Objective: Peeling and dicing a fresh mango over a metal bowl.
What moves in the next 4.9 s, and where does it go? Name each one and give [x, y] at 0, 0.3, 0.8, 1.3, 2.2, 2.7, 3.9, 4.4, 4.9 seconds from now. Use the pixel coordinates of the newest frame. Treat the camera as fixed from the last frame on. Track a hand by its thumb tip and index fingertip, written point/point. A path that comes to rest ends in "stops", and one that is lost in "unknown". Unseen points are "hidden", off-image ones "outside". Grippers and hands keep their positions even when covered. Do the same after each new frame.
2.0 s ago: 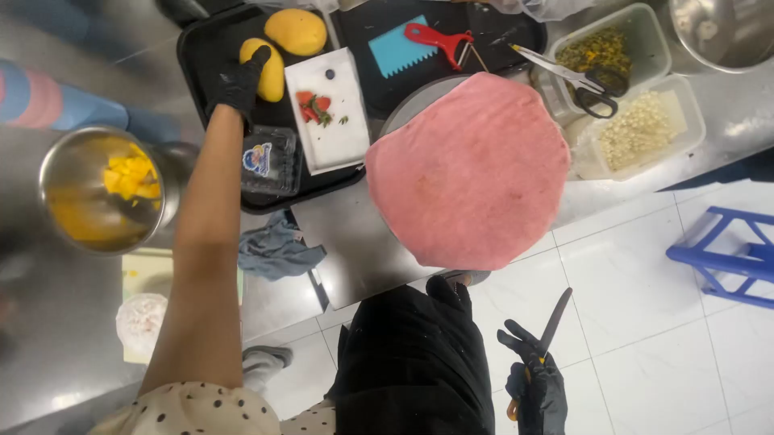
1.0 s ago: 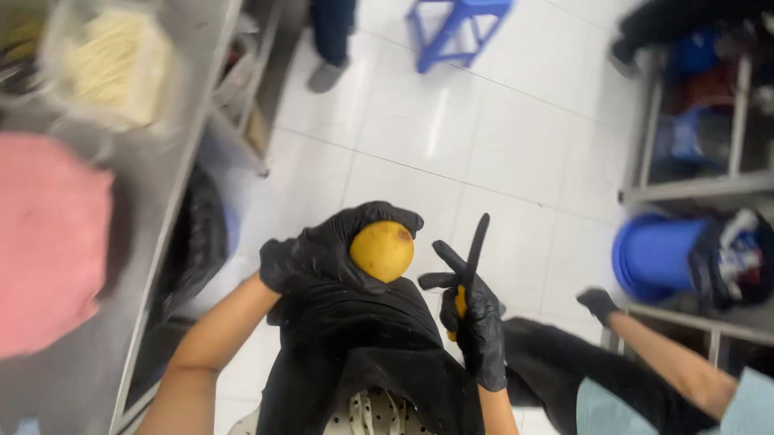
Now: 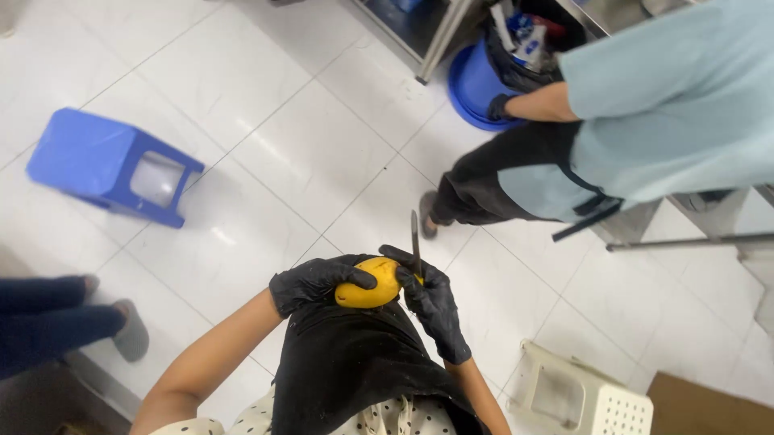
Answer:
yellow mango: [369, 283] [420, 257] [329, 177] [183, 85] outside outside outside outside outside
yellow-handled knife: [417, 263] [485, 264] [384, 203] [224, 101] outside outside outside outside outside
left hand: [369, 275]/[386, 262] [421, 246]/[441, 239] [351, 200]/[347, 148] [208, 113]/[195, 57] outside outside outside outside outside
right hand: [396, 273]/[382, 257] [466, 272]/[463, 252] [408, 203]/[393, 193] [248, 118]/[221, 81] outside outside outside outside outside

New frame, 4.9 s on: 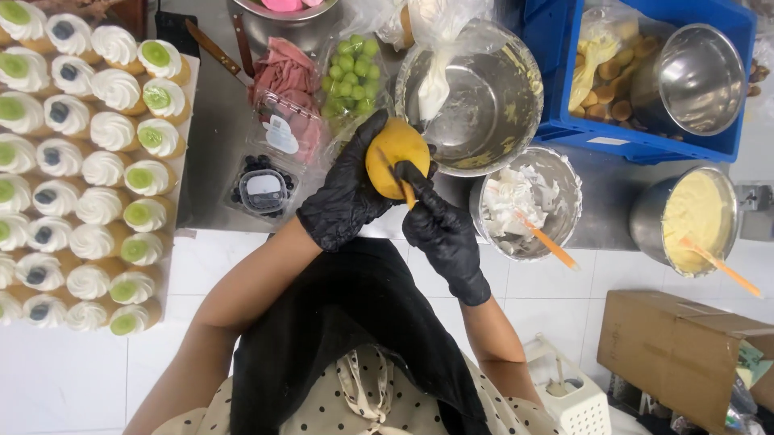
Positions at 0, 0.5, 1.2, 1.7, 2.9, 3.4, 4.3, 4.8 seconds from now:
yellow mango: [397, 158] [420, 156] [411, 166] [409, 185] [408, 179] [394, 148] [399, 168] [407, 188]
yellow-handled knife: [404, 187] [419, 190] [436, 191] [445, 196] [471, 166] [423, 194] [417, 194] [424, 197]
left hand: [379, 119]/[410, 123] [393, 120]/[416, 119] [409, 123]/[433, 130] [416, 141]/[438, 142] [409, 136]/[439, 132] [373, 111]/[399, 115] [385, 127]/[410, 126] [405, 148]/[430, 142]
right hand: [416, 217]/[414, 182] [436, 211]/[455, 165] [450, 210]/[455, 171] [460, 217]/[459, 178] [484, 155]/[480, 171] [438, 219]/[442, 170] [441, 210]/[445, 160] [448, 219]/[448, 164]

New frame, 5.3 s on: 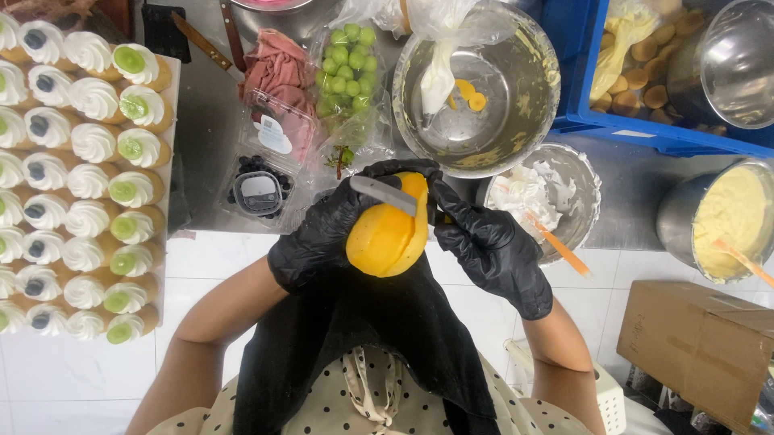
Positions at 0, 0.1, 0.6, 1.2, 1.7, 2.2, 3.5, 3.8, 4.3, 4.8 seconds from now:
yellow mango: [387, 227] [382, 229] [391, 211] [366, 156] [368, 164] [377, 187] [383, 235] [374, 208] [361, 159] [367, 180]
yellow-handled knife: [414, 207] [423, 205] [463, 145] [381, 219] [374, 217] [379, 208] [429, 190] [447, 154] [379, 218] [364, 213]
left hand: [371, 189]/[419, 173] [385, 191]/[416, 177] [387, 165]/[422, 157] [341, 113]/[385, 109] [342, 128]/[374, 123] [368, 144]/[397, 131] [386, 197]/[408, 184] [364, 168]/[396, 158] [343, 122]/[366, 114] [354, 147]/[372, 114]
right hand: [444, 235]/[440, 192] [451, 232]/[442, 191] [468, 155]/[449, 156] [401, 245]/[407, 189] [400, 234]/[403, 187] [414, 238]/[409, 192] [425, 209]/[431, 172] [462, 156]/[433, 148] [397, 242]/[402, 183] [393, 241]/[394, 185]

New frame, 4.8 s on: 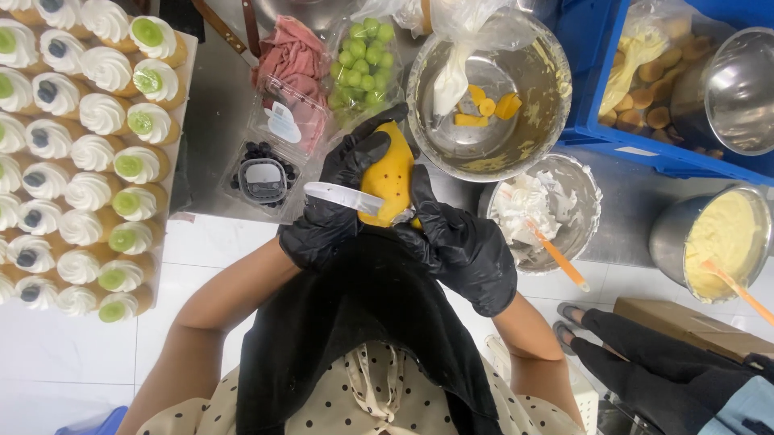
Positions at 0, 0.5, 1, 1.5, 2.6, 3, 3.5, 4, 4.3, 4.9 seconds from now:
yellow mango: [386, 175] [385, 194] [390, 229] [388, 219] [389, 172] [380, 183] [388, 213] [393, 236] [390, 237] [359, 210]
yellow-handled knife: [381, 208] [406, 208] [416, 209] [502, 146] [381, 206] [401, 215] [412, 211] [420, 202] [419, 191] [478, 158]
left hand: [378, 140]/[396, 110] [383, 160]/[415, 126] [386, 192]/[423, 169] [402, 189]/[438, 166] [392, 153]/[403, 113] [394, 159]/[416, 121] [396, 176]/[417, 155] [395, 215]/[412, 197] [391, 208]/[404, 192] [364, 166]/[407, 160]
right hand: [406, 238]/[415, 182] [419, 232]/[430, 174] [437, 237]/[442, 202] [493, 166]/[475, 158] [416, 238]/[414, 193] [418, 239]/[429, 178] [434, 237]/[431, 212] [450, 231]/[440, 203] [443, 223]/[434, 196] [493, 152]/[450, 141]

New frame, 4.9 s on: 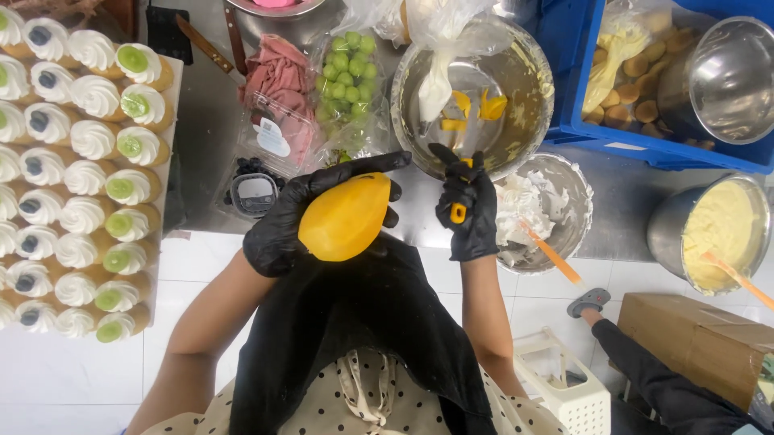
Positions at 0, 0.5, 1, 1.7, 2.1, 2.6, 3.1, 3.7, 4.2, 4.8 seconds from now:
yellow mango: [345, 217] [352, 164] [352, 173] [359, 206] [365, 238] [365, 254] [355, 198] [349, 167] [351, 170] [358, 198]
yellow-handled knife: [466, 160] [370, 226] [365, 227] [378, 223] [392, 221] [395, 205] [455, 156] [377, 231] [357, 224] [378, 214]
left hand: [345, 174]/[390, 166] [330, 134]/[371, 136] [343, 142]/[366, 115] [365, 182]/[394, 138] [360, 198]/[400, 178] [358, 227]/[379, 213] [337, 164]/[387, 157] [331, 133]/[362, 111] [341, 142]/[364, 111] [359, 175]/[389, 139]
right hand: [480, 153]/[437, 145] [399, 248]/[388, 193] [393, 244]/[388, 189] [404, 245]/[400, 188] [413, 247]/[413, 196] [431, 241]/[423, 210] [467, 160]/[429, 143] [395, 251]/[398, 198] [385, 244]/[379, 190] [400, 237]/[396, 172]

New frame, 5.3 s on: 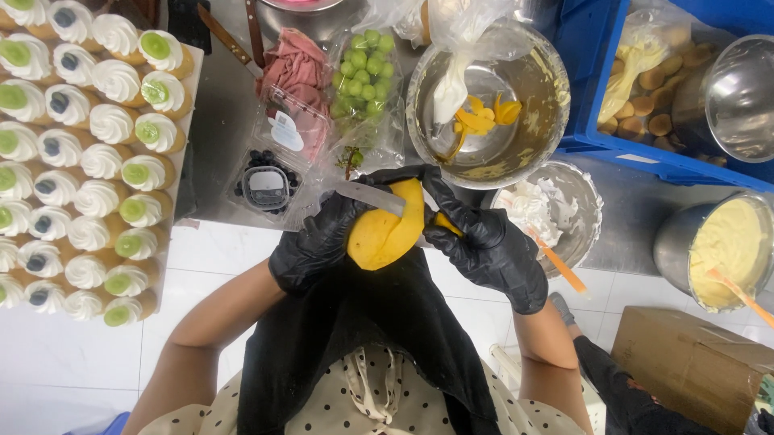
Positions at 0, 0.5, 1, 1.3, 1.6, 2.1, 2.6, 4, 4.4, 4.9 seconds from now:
yellow mango: [386, 226] [377, 226] [368, 168] [373, 169] [375, 178] [378, 204] [375, 224] [290, 153] [289, 168] [350, 174]
yellow-handled knife: [411, 210] [450, 168] [388, 228] [378, 217] [376, 222] [391, 221] [408, 221] [377, 208] [410, 215] [451, 203]
strip of mango peel: hidden hidden hidden hidden hidden hidden hidden [357, 222] [378, 218] [464, 131]
left hand: [362, 185]/[390, 184] [373, 191]/[401, 185] [351, 131]/[392, 130] [349, 134]/[385, 137] [360, 140]/[395, 141] [331, 166]/[355, 164] [385, 182]/[411, 174] [286, 127]/[328, 111] [262, 140]/[305, 123] [327, 130]/[366, 124]
right hand: [433, 233]/[433, 187] [470, 188]/[444, 206] [401, 246]/[405, 193] [402, 232]/[400, 183] [399, 243]/[397, 189] [411, 240]/[407, 194] [428, 240]/[427, 199] [380, 217]/[376, 202] [406, 225]/[394, 214] [447, 221]/[441, 213]

